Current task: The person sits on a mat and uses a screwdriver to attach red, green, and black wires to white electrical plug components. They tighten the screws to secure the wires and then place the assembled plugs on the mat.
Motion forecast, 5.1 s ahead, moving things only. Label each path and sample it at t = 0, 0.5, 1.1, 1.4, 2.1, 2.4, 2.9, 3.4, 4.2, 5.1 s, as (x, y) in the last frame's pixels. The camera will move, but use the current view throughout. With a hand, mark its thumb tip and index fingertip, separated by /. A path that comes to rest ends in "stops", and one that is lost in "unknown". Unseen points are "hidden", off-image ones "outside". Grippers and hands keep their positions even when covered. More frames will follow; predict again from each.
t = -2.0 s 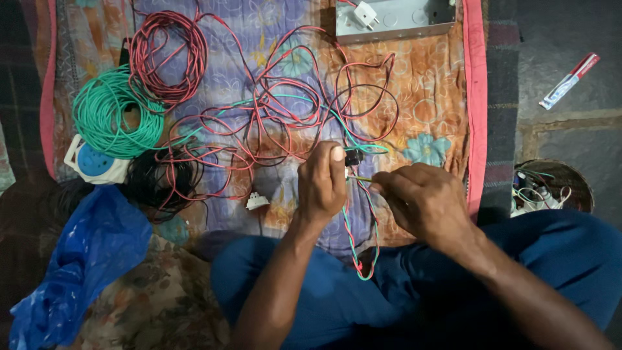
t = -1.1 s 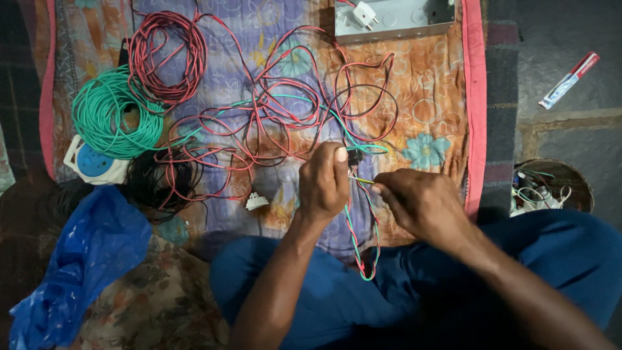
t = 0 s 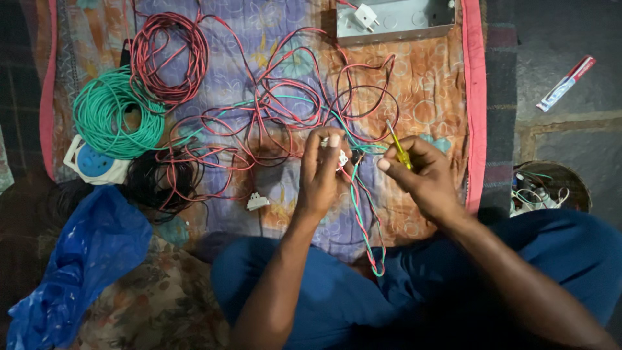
yellow screwdriver: (401, 154) (394, 161) (390, 151) (397, 151) (393, 170) (396, 178) (396, 185) (398, 160) (406, 139) (403, 152)
white electrical switch module: (339, 157) (338, 155) (344, 165) (344, 164) (342, 164) (347, 170) (357, 180) (348, 170) (345, 155) (356, 159)
twisted red, green and black wires: (365, 233) (360, 234) (380, 232) (386, 230) (379, 234) (366, 239) (365, 244) (377, 238) (422, 196) (391, 212)
left hand: (336, 141)/(341, 137) (358, 160)/(349, 147) (373, 176)/(353, 159) (372, 174)/(352, 157) (368, 180)/(353, 159) (369, 189)/(358, 164) (371, 204)/(368, 175) (369, 190)/(355, 166) (364, 167)/(349, 146) (374, 174)/(358, 151)
right hand: (383, 164)/(390, 158) (377, 173)/(374, 159) (382, 166)/(387, 162) (386, 162)/(381, 161) (382, 183)/(372, 163) (392, 192)/(381, 177) (391, 200)/(385, 191) (389, 180)/(386, 164) (391, 157)/(390, 141) (393, 159)/(391, 157)

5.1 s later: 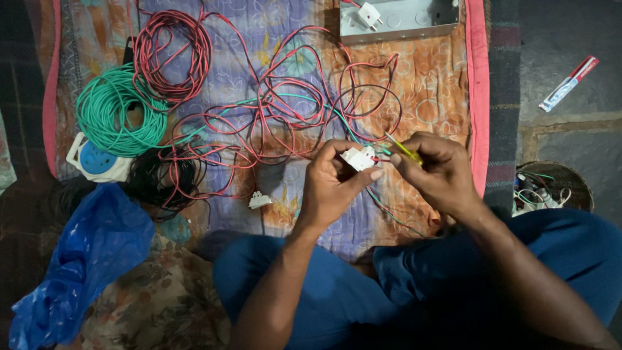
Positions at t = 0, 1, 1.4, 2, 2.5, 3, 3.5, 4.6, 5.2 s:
yellow screwdriver: (406, 152) (393, 170) (386, 168) (388, 161) (392, 158) (402, 161) (392, 166) (392, 164) (401, 160)
white electrical switch module: (359, 158) (361, 165) (351, 157) (345, 152) (356, 163) (357, 170) (357, 169) (362, 191) (351, 182)
twisted red, green and black wires: (394, 212) (396, 213) (393, 210) (387, 206) (391, 208) (391, 208) (390, 205) (389, 206) (404, 227)
left hand: (377, 173)/(361, 150) (375, 175)/(364, 161) (366, 165)/(357, 147) (360, 159)/(353, 142) (369, 170)/(362, 152) (374, 176)/(373, 155) (371, 173)/(372, 165) (373, 175)/(375, 172) (380, 189)/(382, 183)
right hand: (396, 158)/(394, 157) (391, 179)/(390, 165) (387, 181)/(380, 161) (401, 173)/(391, 152) (383, 168)/(386, 154) (393, 170)/(390, 159) (386, 174)/(384, 161) (387, 172)/(385, 159) (392, 168)/(395, 161)

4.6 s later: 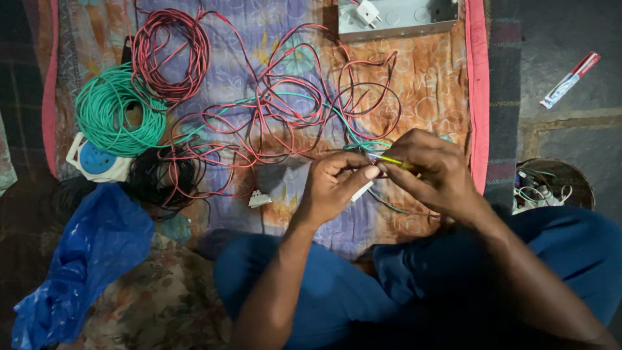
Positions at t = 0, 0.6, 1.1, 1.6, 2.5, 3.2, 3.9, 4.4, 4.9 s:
yellow screwdriver: (392, 161) (401, 157) (402, 158) (406, 147) (402, 167) (402, 165) (404, 165) (397, 163) (393, 165)
white electrical switch module: (362, 189) (351, 180) (356, 176) (363, 167) (362, 163) (362, 164) (364, 164) (366, 165) (370, 173)
twisted red, green and black wires: (389, 204) (405, 225) (395, 212) (395, 213) (394, 207) stops
left hand: (373, 172)/(375, 170) (380, 187)/(382, 181) (364, 164)/(361, 164) (373, 181)/(373, 149) (370, 177)/(372, 149) (368, 178)/(370, 148) (371, 180)/(368, 149) (372, 177)/(366, 152) (371, 179)/(366, 164)
right hand: (387, 169)/(384, 156) (392, 166)/(395, 159) (382, 171)/(392, 153) (394, 158)/(394, 143) (407, 177)/(398, 164) (406, 176)/(403, 164) (400, 174)/(402, 159) (389, 171)/(401, 160) (389, 174)/(397, 161)

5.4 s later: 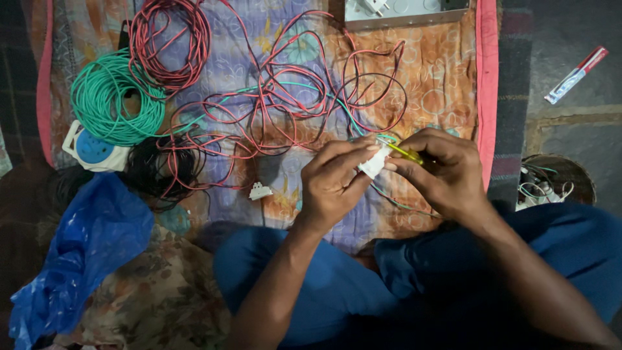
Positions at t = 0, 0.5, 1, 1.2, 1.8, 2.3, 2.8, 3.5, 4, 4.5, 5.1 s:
yellow screwdriver: (404, 153) (405, 153) (406, 153) (395, 156) (403, 145) (407, 157) (400, 168) stops
white electrical switch module: (374, 161) (364, 149) (370, 155) (366, 155) (361, 153) (350, 157) (348, 165) (349, 167) stops
twisted red, green and black wires: (395, 202) (393, 202) (393, 202) (392, 202) (407, 211) (393, 215) (388, 219) stops
left hand: (374, 167)/(375, 148) (373, 167)/(366, 138) (378, 172)/(372, 146) (378, 171)/(367, 148) (375, 168)/(367, 142) (360, 171)/(354, 149) (357, 176)/(353, 157) (360, 178)/(356, 160) (360, 174)/(358, 157) (362, 173)/(360, 154) (365, 172)/(363, 155)
right hand: (393, 167)/(398, 153) (383, 165)/(403, 150) (384, 166)/(410, 151) (381, 165)/(403, 152) (404, 168)/(399, 148) (434, 175)/(423, 144) (441, 178)/(417, 162) (439, 187)/(413, 162) (429, 186)/(408, 162) (416, 185)/(413, 164) (416, 182)/(415, 165)

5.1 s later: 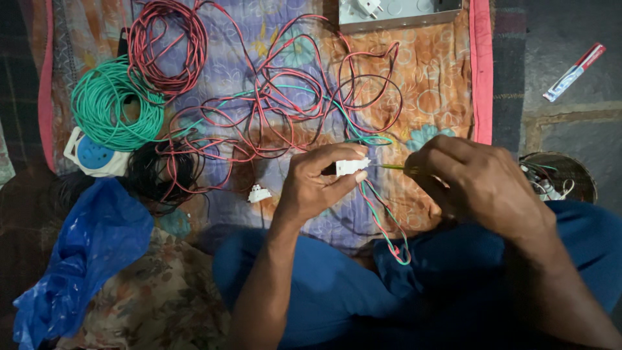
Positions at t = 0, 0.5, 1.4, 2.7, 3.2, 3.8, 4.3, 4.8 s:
yellow screwdriver: (397, 166) (397, 167) (395, 163) (399, 165) (411, 168) (401, 166) (404, 168) (401, 172)
twisted red, green and black wires: (385, 223) (386, 223) (388, 221) (392, 220) (396, 217) (400, 213) (392, 223) (393, 222)
right hand: (415, 182)/(413, 165) (418, 179)/(417, 165) (413, 174)/(408, 159) (412, 175)/(415, 162) (413, 184)/(421, 159) (416, 173)/(421, 166) (429, 184)/(419, 162) (430, 189)/(417, 171)

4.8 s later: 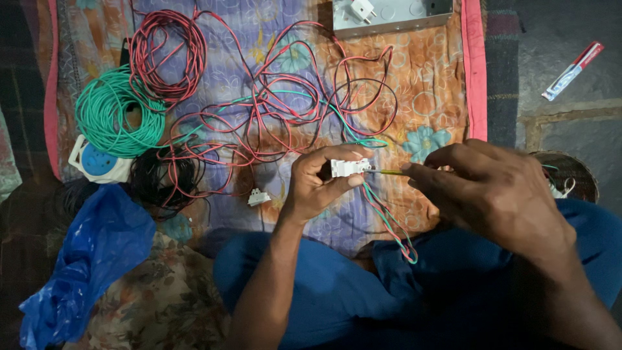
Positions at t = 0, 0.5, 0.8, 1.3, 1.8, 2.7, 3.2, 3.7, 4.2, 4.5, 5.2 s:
yellow screwdriver: (396, 172) (393, 172) (390, 169) (401, 166) (389, 164) (393, 169) (391, 154) (394, 153) (377, 159) (375, 162) (374, 163)
white electrical switch module: (350, 168) (351, 169) (348, 170) (352, 170) (349, 169) (353, 169) (353, 148) (339, 143) (343, 152) (344, 155) (348, 157)
twisted red, green and black wires: (390, 223) (394, 221) (395, 218) (395, 216) (395, 211) (393, 212) (395, 204) (358, 226) stops
left hand: (359, 180)/(358, 160) (362, 178)/(360, 159) (360, 177)/(358, 157) (362, 177)/(358, 157) (359, 173)/(354, 156) (351, 171)/(358, 155) (362, 157)/(359, 138) (324, 132)/(342, 135) (333, 132)/(347, 144) (336, 133)/(349, 148) (342, 138)/(347, 136)
right hand: (426, 189)/(411, 171) (425, 179)/(403, 166) (411, 187)/(402, 165) (405, 176)/(410, 156) (407, 172)/(400, 160) (398, 160)/(402, 184) (405, 161)/(393, 158) (398, 167)/(394, 147) (397, 173)/(388, 160) (397, 176)/(383, 165) (400, 176)/(381, 165)

